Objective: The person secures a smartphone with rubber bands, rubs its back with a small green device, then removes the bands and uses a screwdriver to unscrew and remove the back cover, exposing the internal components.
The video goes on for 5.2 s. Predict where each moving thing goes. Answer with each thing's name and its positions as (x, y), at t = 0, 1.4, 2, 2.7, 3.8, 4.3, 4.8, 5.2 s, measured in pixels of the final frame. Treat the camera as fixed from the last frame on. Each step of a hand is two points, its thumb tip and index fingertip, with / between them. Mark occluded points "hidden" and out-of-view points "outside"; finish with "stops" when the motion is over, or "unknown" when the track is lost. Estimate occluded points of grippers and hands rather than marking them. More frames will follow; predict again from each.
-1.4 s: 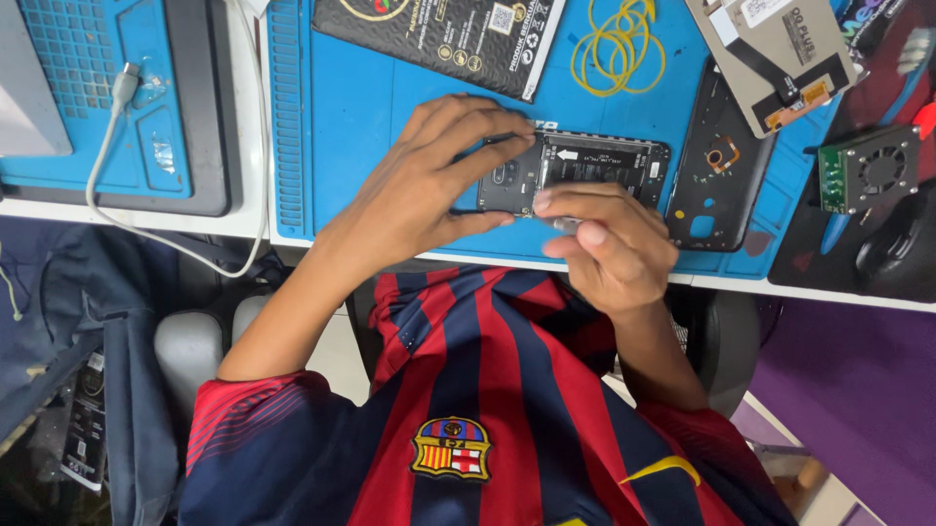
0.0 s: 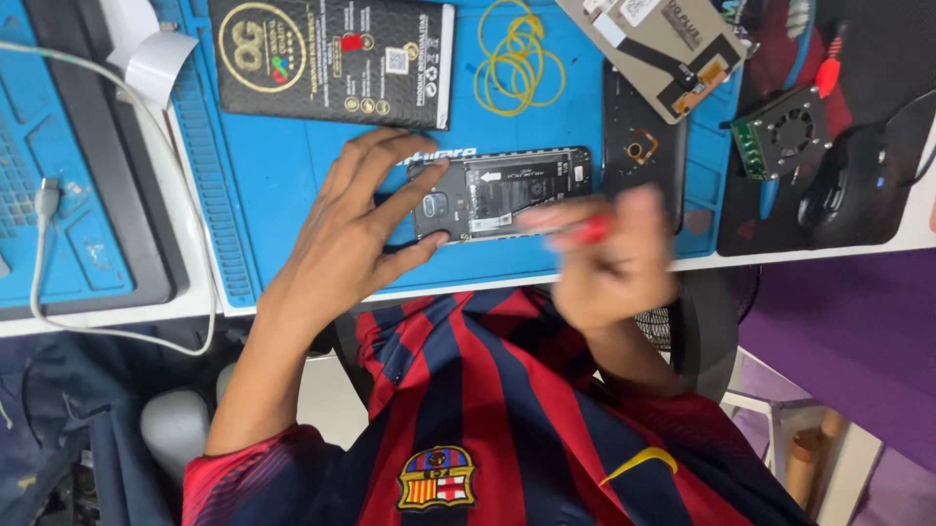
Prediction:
silver precision screwdriver with red cap: (567, 229) (550, 193) (565, 214) (558, 228) (516, 246) (453, 248) (437, 262) (455, 253)
left hand: (444, 247)/(443, 166) (439, 241)/(435, 220) (445, 238)/(423, 224) (446, 250)/(436, 228) (435, 255)/(428, 236) (418, 265)/(421, 245) (405, 229)/(408, 211) (424, 239)/(419, 187)
right hand: (586, 216)/(639, 168) (588, 185)/(643, 153) (616, 213)/(675, 186) (601, 225)/(659, 198) (539, 240)/(556, 217) (470, 224)/(445, 219) (431, 272)/(424, 258) (447, 263)/(445, 255)

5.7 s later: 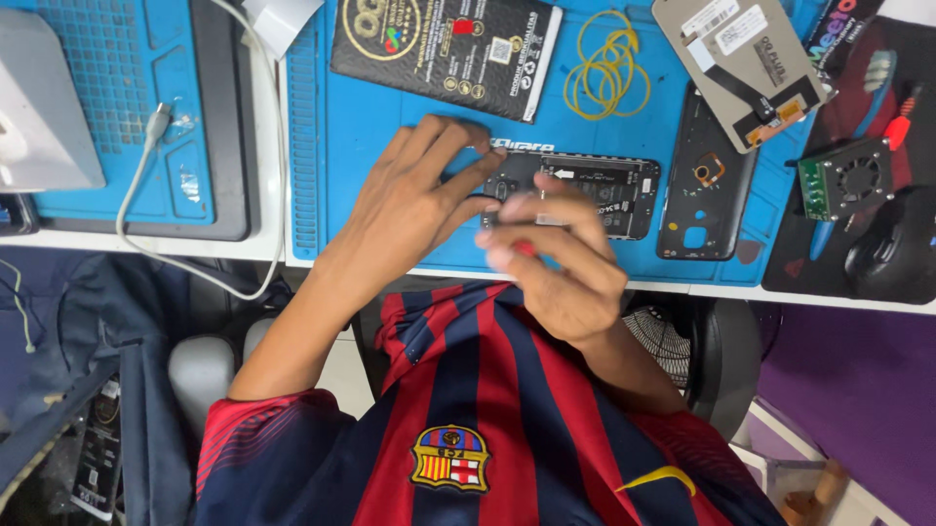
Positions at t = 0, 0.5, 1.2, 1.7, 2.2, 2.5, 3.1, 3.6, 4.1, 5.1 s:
silver precision screwdriver with red cap: (509, 243) (700, 245) (829, 185) (801, 176) (805, 191) (707, 195) (675, 211) (610, 155) (588, 141) (574, 144)
left hand: (491, 212)/(497, 158) (514, 229)/(511, 164) (509, 149)/(510, 141) (509, 145)/(510, 139) (432, 109)/(434, 62) (552, 210)/(568, 167) (553, 215)/(558, 198) (504, 167)/(511, 141) (523, 205)/(512, 162) (523, 197)/(518, 157)
right hand: (484, 270)/(488, 252) (738, 261)/(811, 245) (877, 198)/outside (844, 177)/(921, 157) (856, 195)/outside (755, 193)/(840, 165) (719, 217)/(792, 198) (611, 154)/(683, 118) (575, 142)/(620, 101) (558, 136)/(566, 122)

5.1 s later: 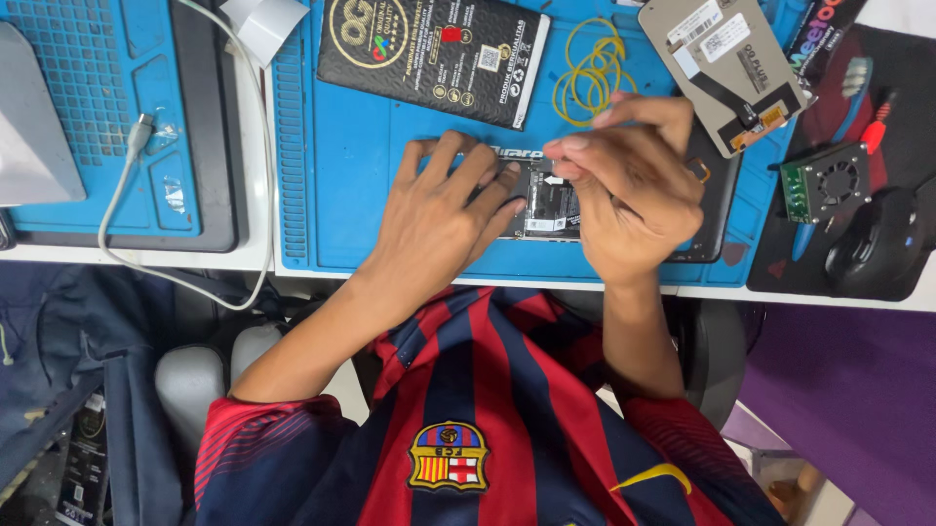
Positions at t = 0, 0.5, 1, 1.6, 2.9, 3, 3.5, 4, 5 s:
silver precision screwdriver with red cap: (567, 158) (791, 182) (776, 190) (643, 215) (598, 247) (579, 243) (566, 196) (555, 153) (545, 155)
left hand: (518, 208)/(512, 170) (514, 213)/(512, 173) (511, 213)/(510, 168) (542, 253)/(547, 225) (516, 242)/(508, 219) (512, 223)/(497, 207) (502, 205)/(487, 182) (472, 162)/(466, 144) (484, 199)/(478, 164)
right hand: (552, 150)/(560, 137) (832, 179)/(909, 159) (810, 188)/(875, 165) (677, 209)/(734, 179) (627, 247)/(679, 238) (593, 235)/(628, 237) (580, 193)/(624, 175) (558, 154)/(592, 114) (548, 151)/(579, 115)

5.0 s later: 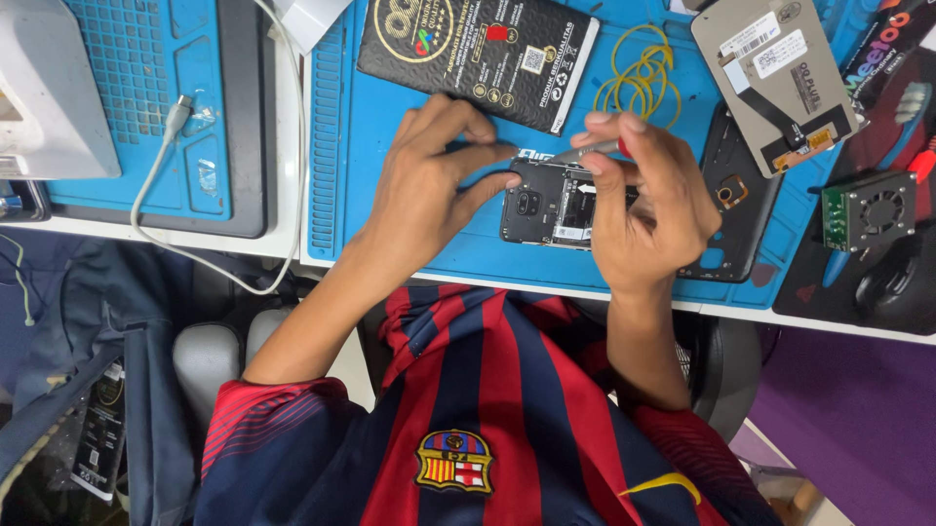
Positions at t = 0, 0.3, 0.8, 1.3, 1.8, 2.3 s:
silver precision screwdriver with red cap: (588, 150) (582, 156) (576, 161) (564, 160) (564, 162) (662, 144)
left hand: (514, 191)/(511, 153) (514, 193)/(509, 150) (510, 250)/(520, 155) (506, 256)/(524, 154) (506, 255)/(531, 165) (516, 238)/(535, 150)
right hand: (591, 146)/(632, 111) (577, 153)/(611, 122) (590, 159)/(602, 139) (561, 165)/(580, 146) (566, 152)/(585, 132) (667, 137)/(728, 95)

